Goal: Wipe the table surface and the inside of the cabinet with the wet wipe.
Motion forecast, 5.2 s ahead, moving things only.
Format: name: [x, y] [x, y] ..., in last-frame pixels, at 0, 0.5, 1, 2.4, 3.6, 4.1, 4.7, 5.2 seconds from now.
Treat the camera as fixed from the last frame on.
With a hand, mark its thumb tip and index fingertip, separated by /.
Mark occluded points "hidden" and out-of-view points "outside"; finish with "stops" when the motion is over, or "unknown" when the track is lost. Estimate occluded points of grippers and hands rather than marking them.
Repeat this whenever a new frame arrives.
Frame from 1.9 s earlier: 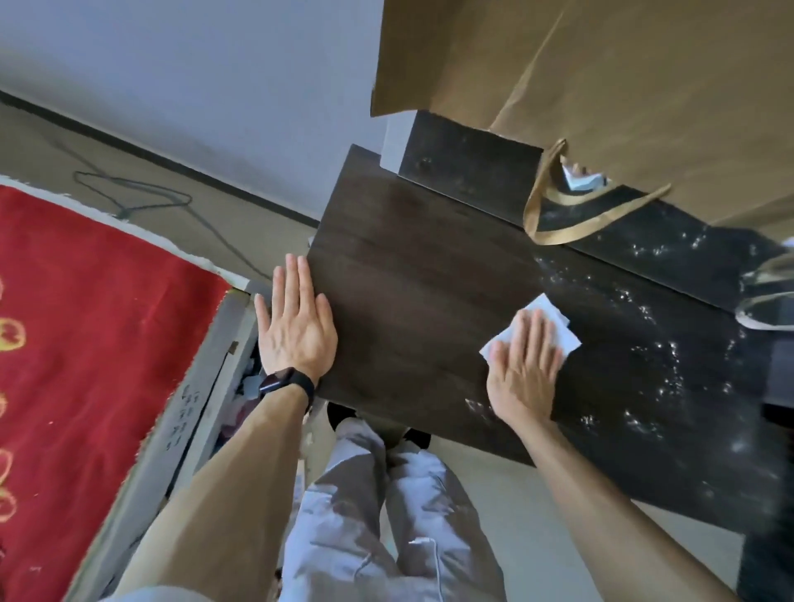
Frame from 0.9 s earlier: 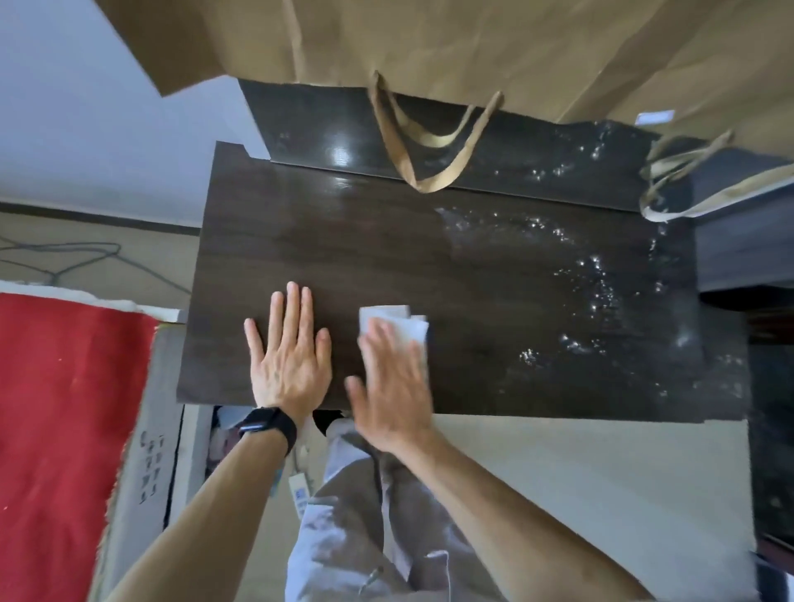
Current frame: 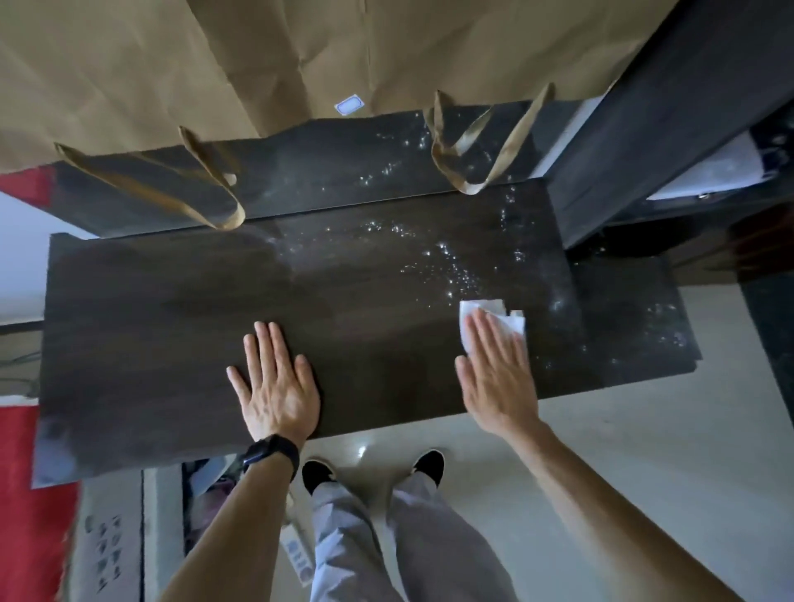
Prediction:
white wet wipe: [493, 325] [437, 337] [464, 284] [248, 247] [473, 204] [534, 192] [542, 271] [580, 293]
left hand: [292, 357]/[265, 329] [292, 357]/[264, 328] [286, 357]/[265, 325] [204, 329]/[182, 300] [285, 302]/[256, 272] [374, 289]/[352, 256] stops
right hand: [466, 355]/[476, 317] [394, 368]/[417, 329] [437, 316]/[442, 281] [240, 281]/[232, 247] [448, 234]/[454, 201] [497, 201]/[535, 185] [491, 283]/[529, 260] [544, 297]/[579, 283]

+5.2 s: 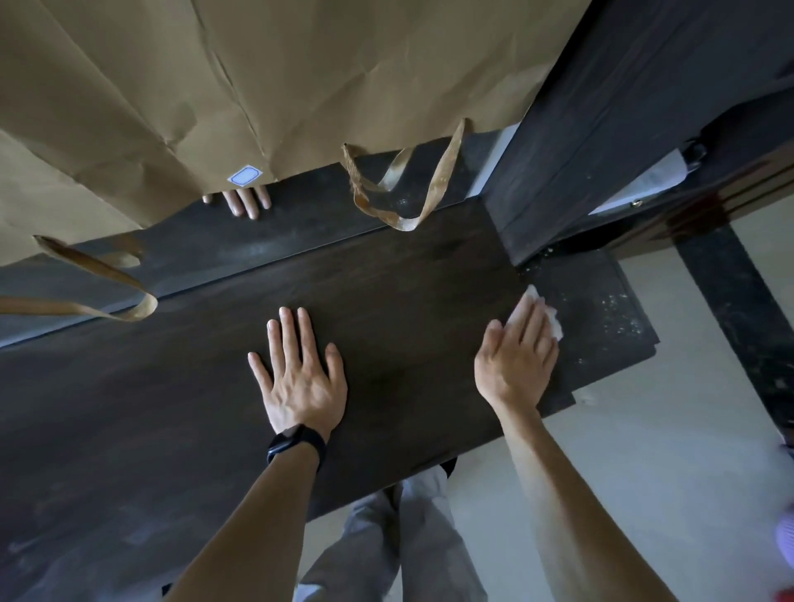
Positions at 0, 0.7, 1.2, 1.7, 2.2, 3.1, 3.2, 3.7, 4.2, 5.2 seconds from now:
white wet wipe: [536, 313] [556, 375] [561, 371] [565, 368] [541, 356] [535, 374] [527, 351] [524, 344] [533, 310] [524, 331]
left hand: [323, 346]/[292, 313] [325, 348]/[295, 317] [493, 372]/[470, 335] [537, 345]/[516, 311] [540, 327]/[524, 293] stops
right hand: [501, 323]/[532, 301] [544, 375]/[552, 379] [537, 355]/[538, 356] [576, 383]/[550, 360] [551, 373]/[528, 351] [520, 339]/[501, 331] [512, 307]/[489, 304] [510, 292]/[490, 288] [537, 342]/[527, 311] [512, 318]/[496, 286]

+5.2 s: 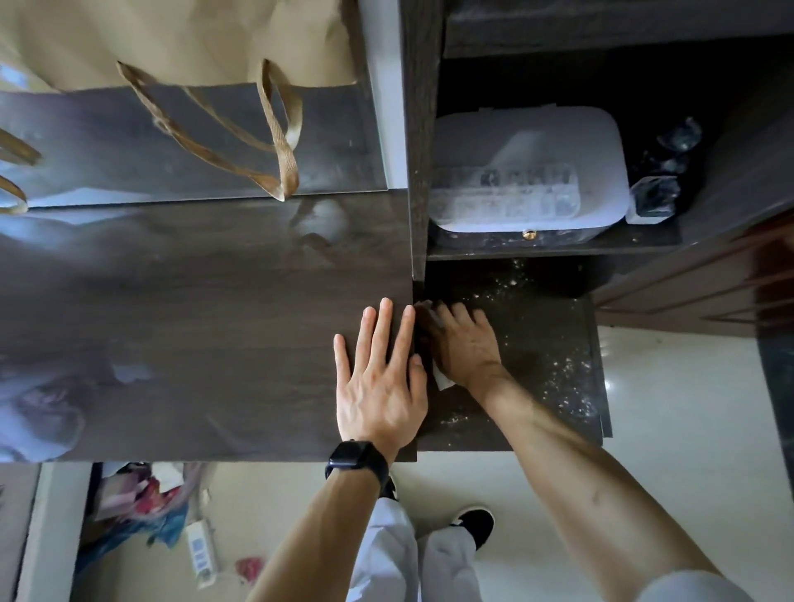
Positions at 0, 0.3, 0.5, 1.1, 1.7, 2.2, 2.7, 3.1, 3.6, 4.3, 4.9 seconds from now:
white wet wipe: [440, 362] [450, 345] [447, 350] [475, 310] [497, 317] [443, 258] [501, 249] [561, 337] [517, 374] [588, 307] [574, 309]
left hand: [410, 357]/[403, 308] [410, 358]/[403, 309] [410, 358]/[403, 308] [409, 356]/[403, 308] [412, 356]/[404, 305] [417, 312]/[385, 263] [414, 312]/[386, 263] [418, 332]/[388, 284] [417, 361]/[389, 303] stops
right hand: [432, 344]/[425, 302] [438, 336]/[422, 300] [438, 341]/[420, 301] [443, 322]/[449, 285] [468, 344]/[486, 314] [428, 294]/[428, 254] [482, 267]/[490, 233] [512, 340]/[563, 329] [526, 398]/[508, 373] [549, 317]/[586, 302] [564, 329]/[580, 304]

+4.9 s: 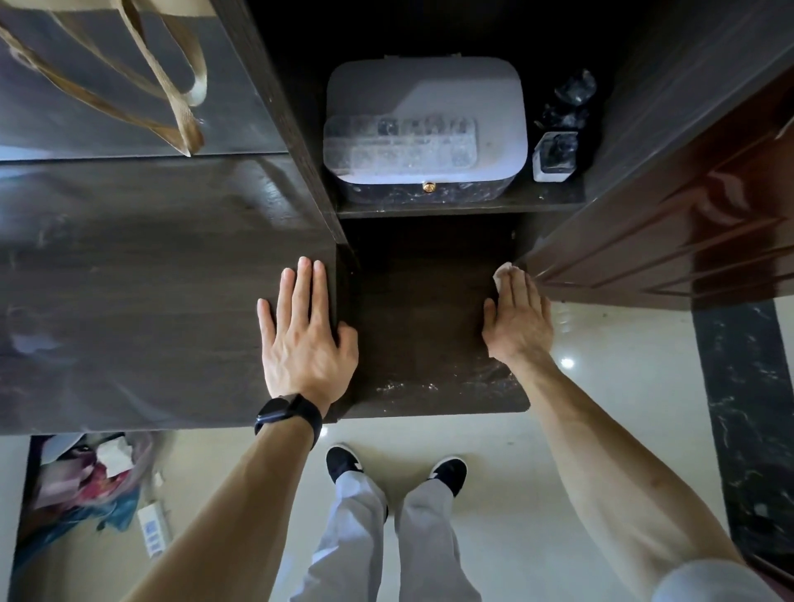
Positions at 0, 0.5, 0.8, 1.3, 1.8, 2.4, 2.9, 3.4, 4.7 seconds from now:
white wet wipe: [506, 277] [533, 400] [506, 281] [525, 339] [539, 359] [511, 438] [464, 411] [421, 378] [340, 446]
left hand: [338, 326]/[310, 266] [339, 325]/[310, 264] [338, 325]/[309, 263] [339, 325]/[310, 263] [339, 325]/[309, 264] [339, 325]/[309, 264] [338, 325]/[310, 262] [332, 370]/[300, 316] [319, 377]/[308, 326]
right hand: [496, 296]/[513, 272] [546, 377]/[549, 377] [527, 298]/[512, 277] [529, 356]/[527, 344] [534, 363]/[543, 366] [531, 437]/[512, 432] [482, 411]/[466, 402] [441, 376]/[431, 367] [364, 449]/[357, 441]

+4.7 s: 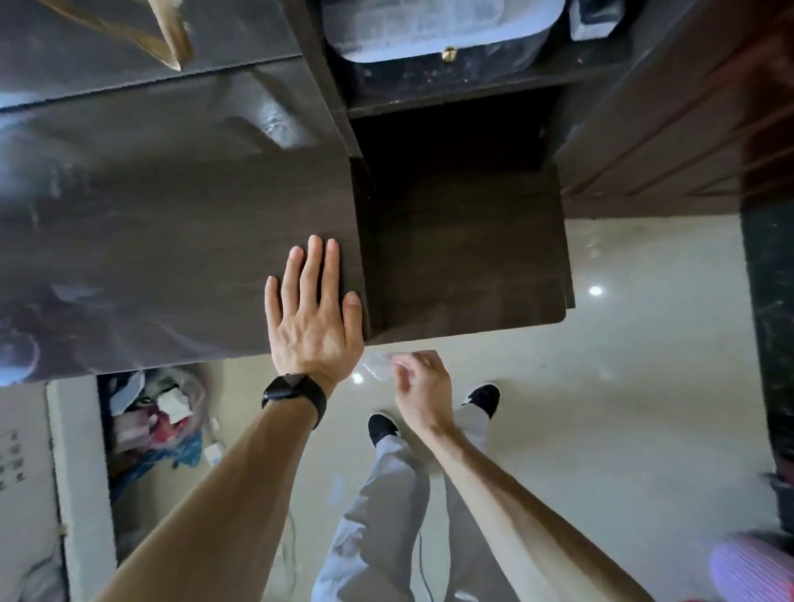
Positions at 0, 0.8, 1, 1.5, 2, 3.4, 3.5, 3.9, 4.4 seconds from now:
white wet wipe: [378, 365] [486, 331] [396, 331] [554, 286] [537, 186] [482, 237] [470, 221] [376, 203] [369, 197]
left hand: [346, 293]/[326, 244] [346, 289]/[324, 244] [345, 290]/[322, 244] [373, 262]/[334, 228] [367, 253]/[326, 222] stops
right hand: [402, 364]/[393, 358] [501, 336]/[503, 345] [406, 342]/[404, 333] [566, 295]/[566, 289] [550, 192]/[550, 188] [484, 242]/[487, 226] [445, 240]/[452, 216] [381, 198]/[376, 193] [377, 216]/[372, 197]

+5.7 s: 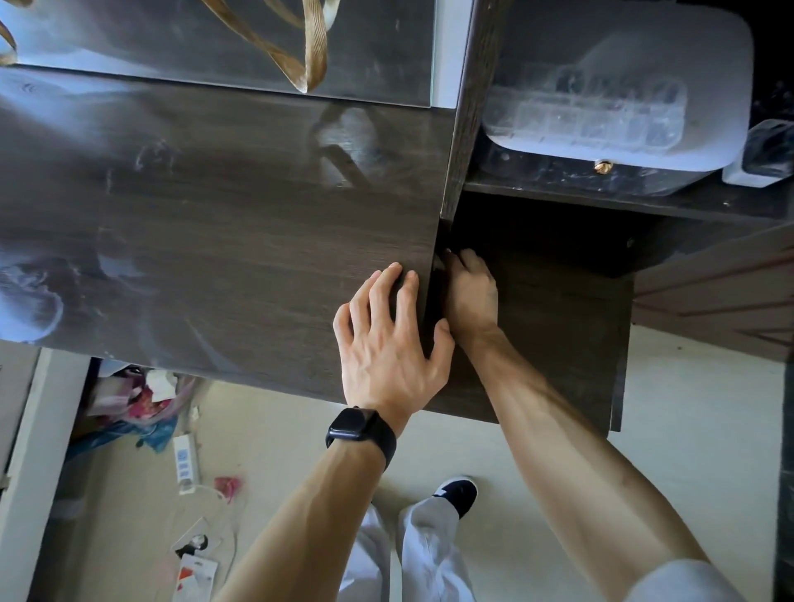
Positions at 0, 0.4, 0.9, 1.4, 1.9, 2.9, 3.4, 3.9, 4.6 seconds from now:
white wet wipe: hidden [446, 258] [443, 331] [441, 258] [442, 264] [440, 280] [444, 278] [445, 261] [440, 261]
left hand: [435, 321]/[403, 279] [436, 321]/[402, 279] [431, 320]/[404, 279] [421, 323]/[403, 277] stops
right hand: [447, 279]/[447, 258] [452, 261]/[448, 265] [436, 336]/[436, 342] [440, 290]/[441, 264] [436, 299]/[447, 258] [449, 305]/[445, 257] [461, 297]/[447, 255] [446, 263]/[451, 263] [448, 296]/[443, 258]

